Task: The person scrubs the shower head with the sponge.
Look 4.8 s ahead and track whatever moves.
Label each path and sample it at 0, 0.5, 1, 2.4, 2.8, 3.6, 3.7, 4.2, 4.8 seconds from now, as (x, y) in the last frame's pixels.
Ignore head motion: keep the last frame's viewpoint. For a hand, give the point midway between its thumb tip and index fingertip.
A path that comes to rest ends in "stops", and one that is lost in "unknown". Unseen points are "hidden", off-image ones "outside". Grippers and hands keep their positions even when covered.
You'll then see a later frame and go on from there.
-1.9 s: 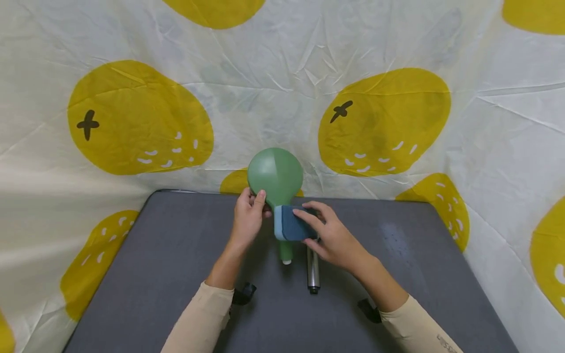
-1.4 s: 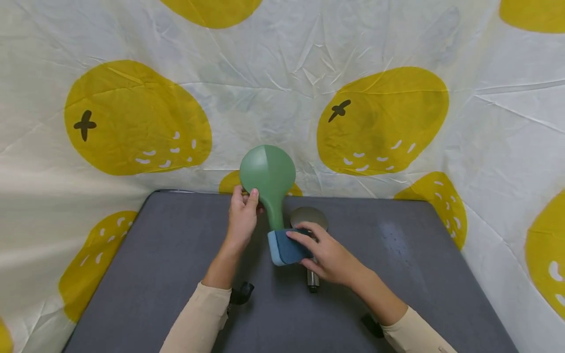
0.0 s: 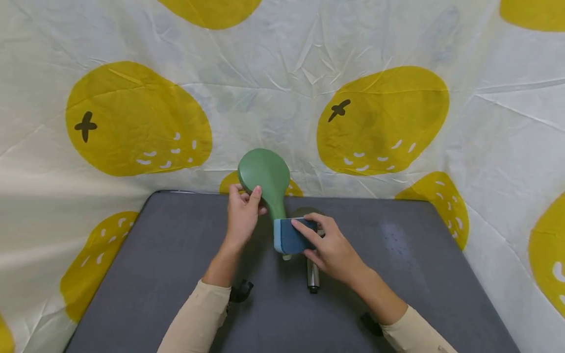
green shower head: (269, 191) (279, 191) (283, 195) (270, 183) (270, 183) (276, 184) (278, 183) (277, 180) (266, 187)
blue sponge: (294, 236) (306, 212) (305, 208) (331, 212) (329, 213) (318, 210) (316, 208) (299, 203) (304, 241)
left hand: (259, 186) (266, 188) (275, 188) (270, 184) (277, 190) (285, 192) (287, 193) (288, 194) (275, 191)
right hand: (304, 240) (315, 220) (314, 215) (341, 218) (339, 221) (329, 217) (326, 214) (308, 209) (314, 245)

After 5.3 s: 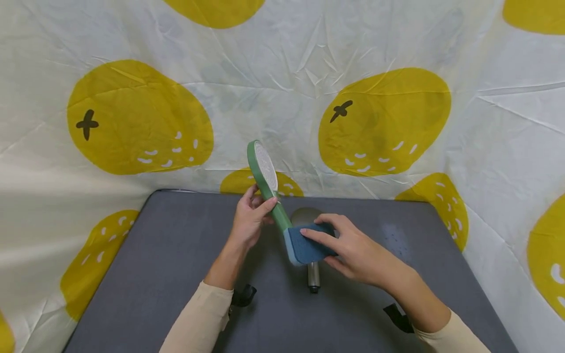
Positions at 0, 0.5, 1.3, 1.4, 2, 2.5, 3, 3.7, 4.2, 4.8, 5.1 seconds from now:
green shower head: (267, 183) (270, 183) (269, 183) (268, 182) (269, 180) (272, 182) (262, 178) (269, 182) (259, 181) (255, 180) (255, 177)
blue sponge: (309, 244) (299, 214) (300, 213) (301, 221) (296, 237) (295, 208) (298, 230) (301, 221) (310, 222) stops
left hand: (277, 191) (281, 195) (277, 195) (276, 194) (276, 193) (278, 198) (270, 191) (275, 192) (267, 190) stops
right hand: (320, 248) (308, 218) (307, 219) (308, 227) (306, 240) (306, 211) (309, 233) (310, 225) (318, 228) (320, 224) (321, 223)

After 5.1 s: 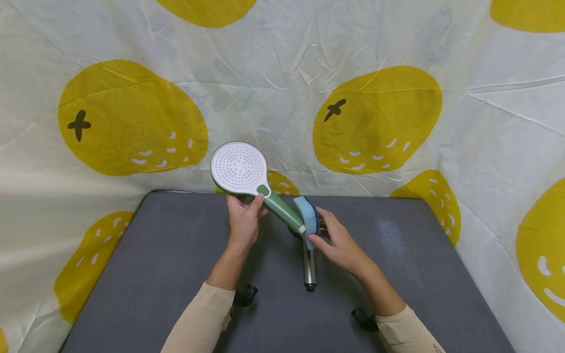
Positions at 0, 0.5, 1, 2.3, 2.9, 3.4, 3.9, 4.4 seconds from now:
green shower head: (250, 178) (250, 178) (248, 176) (240, 175) (238, 179) stops
blue sponge: (307, 221) (309, 217) (311, 210) (311, 214) (322, 202) (308, 215) (315, 202) (318, 199)
left hand: (259, 188) (258, 187) (258, 185) (248, 183) stops
right hand: (315, 223) (319, 223) (319, 219) (321, 211) (329, 207) (319, 216) (319, 206) (325, 202)

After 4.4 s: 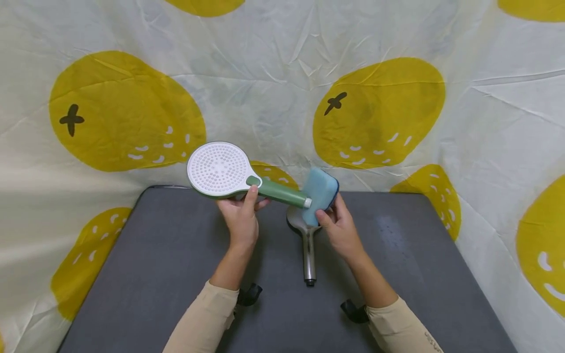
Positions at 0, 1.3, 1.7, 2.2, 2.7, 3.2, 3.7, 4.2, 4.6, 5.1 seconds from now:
green shower head: (236, 176) (230, 174) (231, 177) (225, 184) (235, 189) (250, 206) (254, 221) (254, 226) (260, 226) (263, 227)
blue sponge: (319, 195) (330, 197) (347, 200) (355, 208) (361, 213) (359, 218) (359, 219) (358, 219) (359, 219) (361, 223)
left hand: (244, 180) (236, 183) (237, 186) (230, 191) (238, 195) (252, 210) (258, 223) (260, 228) (267, 229) (271, 230)
right hand: (326, 198) (337, 202) (353, 203) (361, 209) (368, 216) (368, 220) (367, 220) (366, 220) (368, 220) (372, 223)

